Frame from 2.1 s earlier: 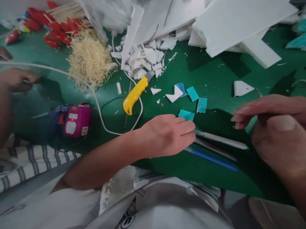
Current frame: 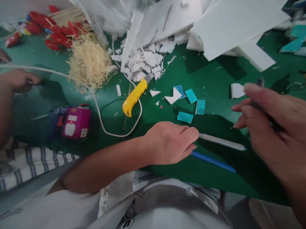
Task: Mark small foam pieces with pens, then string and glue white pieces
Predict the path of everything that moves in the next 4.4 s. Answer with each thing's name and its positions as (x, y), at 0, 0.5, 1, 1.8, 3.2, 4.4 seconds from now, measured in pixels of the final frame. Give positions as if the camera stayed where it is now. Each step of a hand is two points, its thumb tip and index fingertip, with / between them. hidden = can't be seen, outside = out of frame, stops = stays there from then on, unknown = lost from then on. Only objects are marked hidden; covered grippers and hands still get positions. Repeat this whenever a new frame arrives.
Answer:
dark gray pen: (267, 111) (255, 127) (249, 117) (241, 124) (235, 123) (234, 127)
translucent gray pen cap: (186, 130) (185, 141) stops
left hand: (193, 142)/(187, 144) (181, 121)/(184, 111) (179, 120)/(181, 116) (178, 121)/(181, 116) (180, 123)/(182, 118) (180, 123)/(182, 118)
right hand: (238, 111)/(242, 80) (249, 111)/(237, 104) (244, 106)/(222, 112) (206, 119)/(202, 125) (199, 115)/(203, 119) (201, 118)/(204, 123)

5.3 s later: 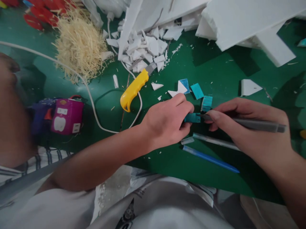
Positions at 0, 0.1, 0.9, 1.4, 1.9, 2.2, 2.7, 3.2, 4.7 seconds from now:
dark gray pen: (245, 123) (246, 124) (247, 127) (248, 125) (244, 124) (240, 124) (239, 124) (242, 129) (238, 124)
right hand: (207, 112)/(210, 118) (207, 114)/(209, 119) (208, 115)/(210, 123) (210, 113)/(212, 119) (206, 114)/(209, 117) (203, 113)/(206, 119) (203, 113)/(206, 121) (205, 117)/(206, 124) (200, 112)/(204, 115)

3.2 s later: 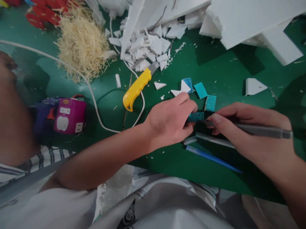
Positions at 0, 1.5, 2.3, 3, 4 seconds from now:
dark gray pen: (249, 129) (245, 124) (249, 127) (245, 125) (240, 124)
right hand: (210, 117)/(211, 124) (205, 112)/(209, 115) (208, 114)/(210, 118) (204, 113)/(208, 118) (203, 115)/(205, 118)

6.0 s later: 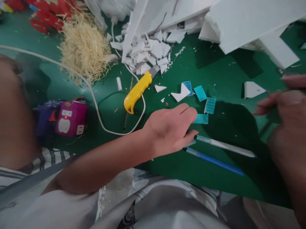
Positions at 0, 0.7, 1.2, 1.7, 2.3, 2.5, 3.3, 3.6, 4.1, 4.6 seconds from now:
dark gray pen: hidden (275, 90) (271, 103) (249, 117) (277, 124) (280, 132) (274, 137) (275, 132) (278, 129) (275, 128)
translucent gray pen cap: (191, 142) (191, 142) (191, 142) (191, 142) (191, 142) (189, 137) (200, 124) (212, 128) (198, 113) (206, 118)
teal foam rectangle with small marks: (201, 118) (207, 123) (209, 104) stops
striped teal foam rectangle: (210, 106) (210, 106) (210, 89) stops
plain teal foam rectangle: (200, 94) (200, 94) (197, 80) stops
white house-shaped foam piece: (253, 90) (255, 92) (245, 104) (224, 119) (211, 126) stops
left hand: (192, 129)/(188, 122) (191, 126)/(194, 120) (206, 116)/(190, 119) (198, 134)/(185, 130) (193, 145)/(179, 140) (183, 138)/(181, 138) (201, 125)/(199, 124) (207, 125)/(205, 127) (192, 118)/(189, 111) (197, 121)/(201, 119)
right hand: (278, 94)/(271, 75) (247, 102)/(248, 90) (238, 109)/(243, 100) (223, 125)/(219, 112) (239, 125)/(231, 106) (251, 131)/(234, 107) (261, 120)/(237, 128) (273, 120)/(244, 125) (255, 112)/(245, 120) (257, 112)/(246, 119)

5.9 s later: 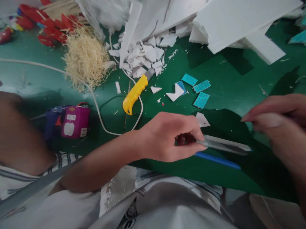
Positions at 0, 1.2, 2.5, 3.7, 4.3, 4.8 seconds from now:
dark gray pen: (221, 147) (212, 152) stops
translucent gray pen cap: (200, 142) hidden (190, 144) stops
white marker with teal ends: (224, 142) (221, 127) (266, 100) (271, 111) (258, 125) (251, 121)
translucent marker cap: hidden (203, 127) hidden (161, 105) stops
white house-shaped foam piece: (202, 120) (202, 120) (202, 120) (201, 121) (194, 117) (194, 115)
left hand: (203, 147)/(197, 148) (205, 133)/(207, 129) (166, 108)/(161, 109) (192, 128)/(196, 114) (188, 124)/(185, 112) (189, 122)/(186, 110)
right hand: (269, 135)/(263, 132) (218, 132)/(209, 125) (252, 109)/(244, 88) (273, 99)/(236, 99) (218, 112)/(219, 114) (212, 109)/(218, 115)

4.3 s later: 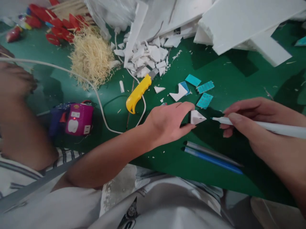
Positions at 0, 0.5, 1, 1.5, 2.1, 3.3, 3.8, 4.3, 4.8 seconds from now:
white marker with teal ends: (263, 127) (256, 123) (254, 123) (254, 122) (252, 122) (253, 125) (251, 125) (251, 123) (248, 122)
right hand: (222, 113)/(223, 114) (216, 109)/(222, 116) (215, 110)/(220, 117) (218, 110)/(222, 118) (215, 108)/(219, 117) (213, 110)/(219, 120) (212, 111)/(218, 120) (213, 109)/(220, 120) (211, 110)/(215, 117)

